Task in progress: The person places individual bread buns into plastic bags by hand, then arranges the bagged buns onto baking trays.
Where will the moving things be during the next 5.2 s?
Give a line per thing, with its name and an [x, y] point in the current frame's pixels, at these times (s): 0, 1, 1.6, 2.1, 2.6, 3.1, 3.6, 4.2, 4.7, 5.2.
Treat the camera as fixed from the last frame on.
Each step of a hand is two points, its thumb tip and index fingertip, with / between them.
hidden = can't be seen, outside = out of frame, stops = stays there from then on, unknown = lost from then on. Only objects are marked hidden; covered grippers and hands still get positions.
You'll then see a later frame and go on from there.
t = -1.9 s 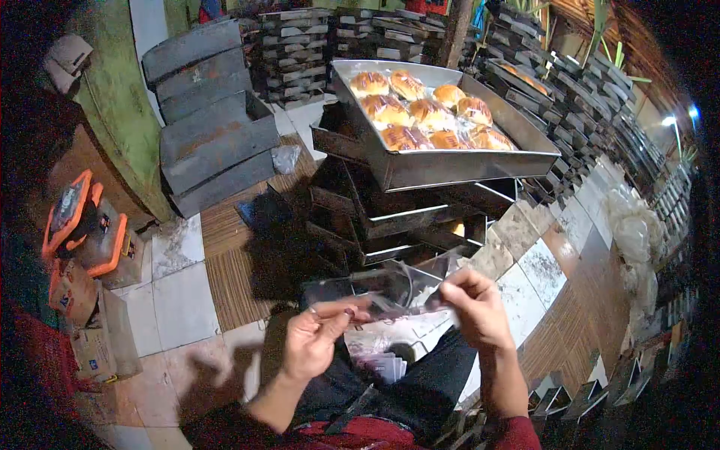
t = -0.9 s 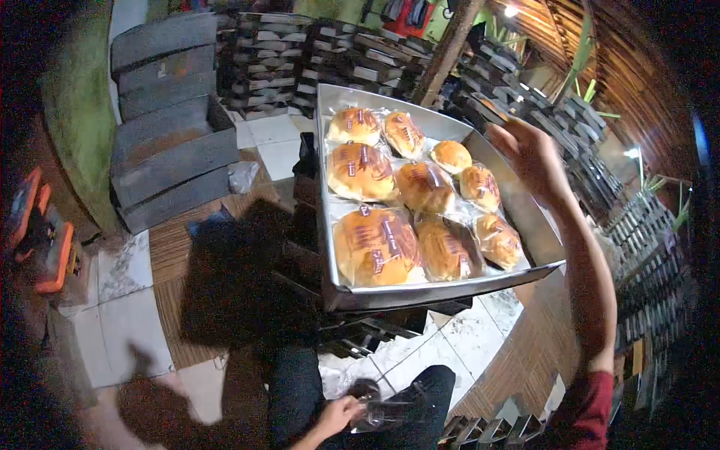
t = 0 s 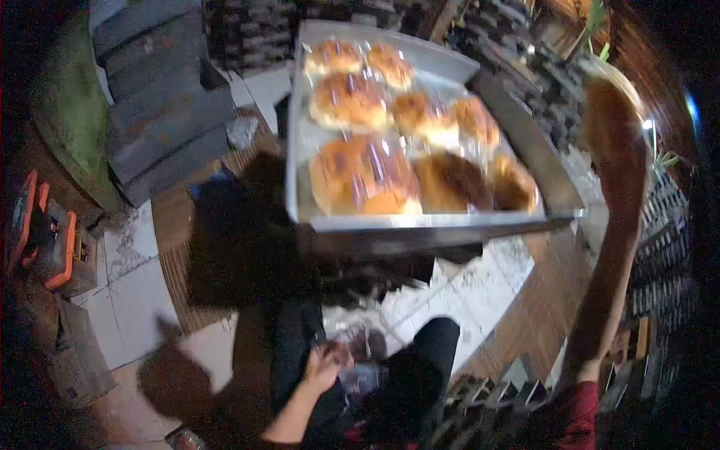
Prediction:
small golden bread bun: [605, 112] [366, 403] [375, 365] [348, 363] [331, 374] [349, 395] [328, 394] [315, 360] [281, 337] [317, 411]
clear printed plastic bag: [351, 343] [358, 350] [358, 355] [337, 358] [323, 360] [342, 386] [321, 387] [319, 364] [279, 330] [312, 398]
left hand: [330, 344]/[335, 342] [346, 367]/[345, 337] [358, 368]/[380, 345] [328, 365]/[348, 334] [314, 397]/[326, 339] [339, 432]/[332, 356] [296, 434]/[312, 362] [271, 377]/[318, 342] [241, 355]/[284, 331] [273, 404]/[273, 398]
right hand: [591, 133]/[594, 105] outside/[382, 408] [370, 436]/[395, 390] [418, 426]/[429, 389] [433, 429]/[424, 389] [424, 387]/[413, 380] [431, 340]/[433, 335] [377, 420]/[376, 410] outside/[403, 431] [331, 390]/[330, 381]

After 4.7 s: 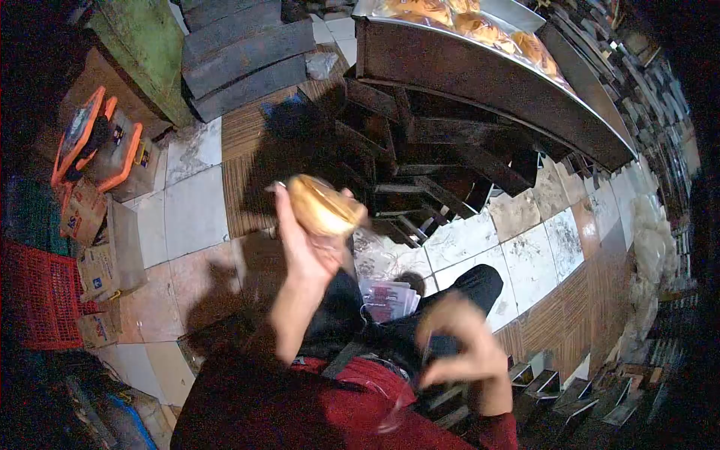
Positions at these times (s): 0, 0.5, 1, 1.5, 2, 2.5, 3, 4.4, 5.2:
metal baking tray of bagged buns: [489, 62] [489, 62] [489, 62] [489, 62] [489, 62] [489, 62] [511, 91] hidden hidden
small golden bread bun: [323, 206] [335, 309] [350, 293] [346, 262] [484, 242] [535, 17] [598, 77] hidden hidden
clear printed plastic bag: [323, 207] [334, 296] [350, 294] [346, 264] [484, 240] [535, 18] [597, 77] hidden hidden
left hand: [278, 190]/[327, 184] [292, 271]/[294, 268] [329, 285]/[320, 278] [310, 268]/[311, 271] [304, 270]/[315, 265] [294, 217]/[310, 203] [318, 13]/[353, 32] unknown
right hand: [415, 383]/[418, 317] [356, 287]/[358, 280] [382, 295]/[382, 292] [379, 268]/[380, 283] [469, 277]/[517, 202] [624, 63]/[622, 78] [650, 214]/[656, 198] unknown

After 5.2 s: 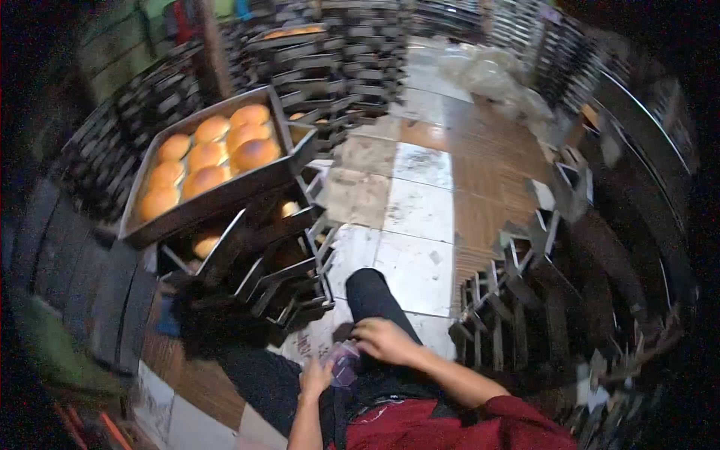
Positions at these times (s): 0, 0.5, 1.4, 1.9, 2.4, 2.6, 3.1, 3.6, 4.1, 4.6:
golden bread bun: [257, 154] [257, 154] [257, 154] [257, 154] [257, 154] [257, 154] [257, 154] [257, 154] [257, 154] [239, 160]
clear printed plastic bag: hidden hidden [323, 371] [321, 346] [293, 357] [278, 353] [272, 348] [270, 343] [258, 335] [250, 348]
left hand: [328, 363]/[319, 361] [327, 363]/[322, 356] [316, 365]/[316, 368] [306, 356]/[309, 358] [275, 358]/[278, 353] [269, 363]/[270, 363] [264, 379]/[255, 371] [265, 355]/[270, 360] [257, 363]/[267, 357] [250, 370]/[261, 365]
right hand: [362, 343]/[359, 331] [344, 360]/[341, 357] [329, 362]/[330, 358] [333, 300]/[339, 302] [313, 330]/[309, 328] [311, 342]/[301, 334] [300, 315]/[300, 315] [280, 307]/[288, 308] [238, 131]/[267, 137] [216, 135]/[227, 158]

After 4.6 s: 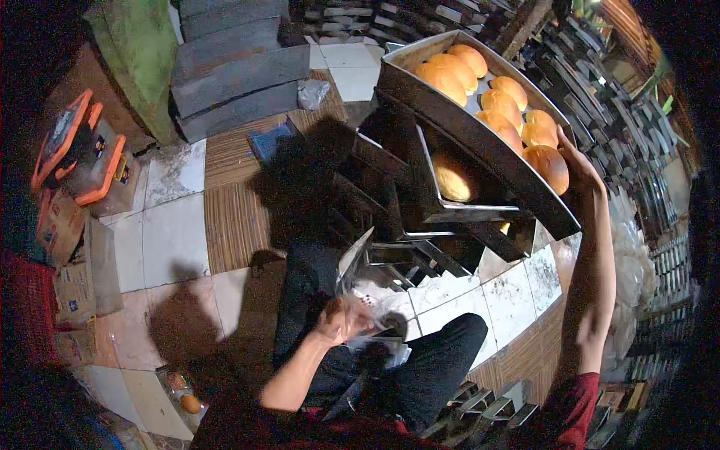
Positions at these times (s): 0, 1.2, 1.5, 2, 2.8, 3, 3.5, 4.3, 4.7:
golden bread bun: [547, 168] [407, 348] [415, 345] [410, 346] [374, 302] [369, 298] [372, 346] [358, 360] [352, 306]
clear printed plastic bag: [366, 287] [359, 299] [388, 305] [395, 337] [369, 303] [363, 298] [375, 333] [360, 358] [351, 304]
left hand: [341, 302]/[354, 308] [371, 328]/[349, 300] [410, 358]/[404, 312] [431, 383]/[423, 322] [348, 295]/[384, 275] [344, 296]/[375, 277] [401, 436]/[429, 443] [351, 358]/[345, 354] [322, 317]/[320, 327]
right hand: [558, 130]/[535, 147] [402, 378]/[424, 355] [406, 418]/[426, 352] [405, 433]/[430, 350] [395, 381]/[399, 372] [389, 383]/[400, 382] [378, 362]/[381, 328] [386, 359]/[387, 360] [400, 314]/[394, 323]

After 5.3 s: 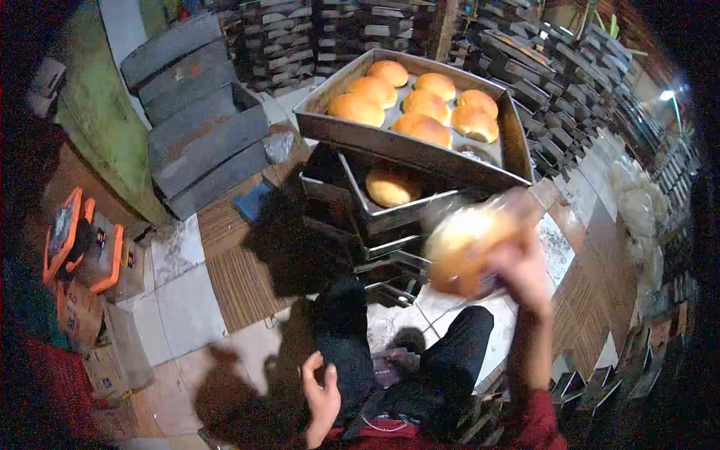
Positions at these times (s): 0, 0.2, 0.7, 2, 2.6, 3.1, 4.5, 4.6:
golden bread bun: [470, 247] [524, 97] [477, 145] stops
clear printed plastic bag: [472, 242] [525, 91] [477, 144] stops
golden bread bun: [422, 129] [422, 129] [422, 129] [422, 129] [411, 125] [392, 104] [387, 345] [364, 354]
clear printed plastic bag: hidden hidden hidden [372, 319] [319, 286] [316, 278] [320, 306] [319, 295]
left hand: [333, 368]/[319, 356] [345, 370]/[330, 357] [354, 349]/[351, 340] [340, 342]/[346, 336] [280, 310]/[306, 310] [278, 312]/[302, 308] [316, 344]/[301, 317] [323, 328]/[317, 303]
right hand: [482, 255]/[505, 202] [563, 71]/[551, 79] [389, 365]/[389, 356] [414, 292]/[417, 294] [411, 105]/[441, 110] [413, 84]/[406, 91] [381, 383]/[402, 342] [354, 409]/[374, 360]

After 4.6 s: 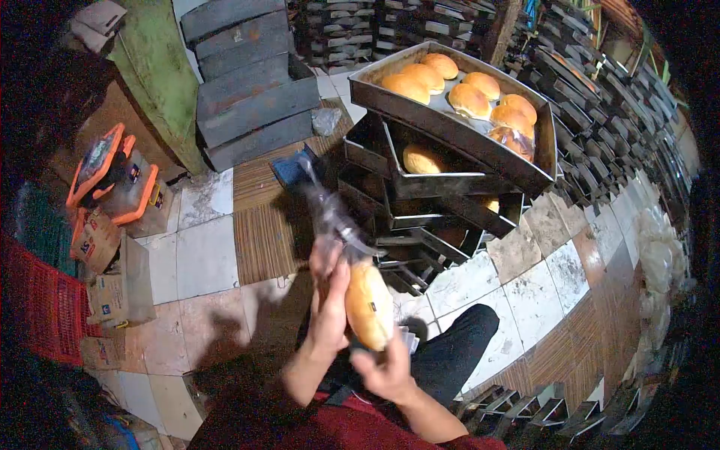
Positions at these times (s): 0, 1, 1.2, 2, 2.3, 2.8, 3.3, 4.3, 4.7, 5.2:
golden bread bun: [369, 305] [349, 274] [353, 275] [311, 244] [323, 248] [408, 268] [339, 339] [347, 333] [354, 313] [461, 95]
clear printed plastic bag: [341, 236] [348, 279] [352, 280] [321, 259] [330, 260] [412, 256] [338, 330] [347, 333] [354, 312] [461, 95]
left hand: [337, 266]/[337, 247] [314, 259]/[359, 256] [321, 252]/[358, 256] [264, 232]/[298, 208] [276, 231]/[310, 209] [380, 443]/[423, 426] [322, 306]/[313, 305] [312, 334]/[313, 343] [313, 327]/[323, 328] [330, 331]/[322, 319]
right hand: [345, 356]/[378, 308] [327, 370]/[339, 308] [352, 335]/[357, 328] [377, 320]/[379, 314] [372, 317]/[372, 306] [409, 278]/[414, 245] [358, 309]/[356, 313] [380, 336]/[383, 344] [350, 335]/[365, 301] [538, 135]/[548, 136]

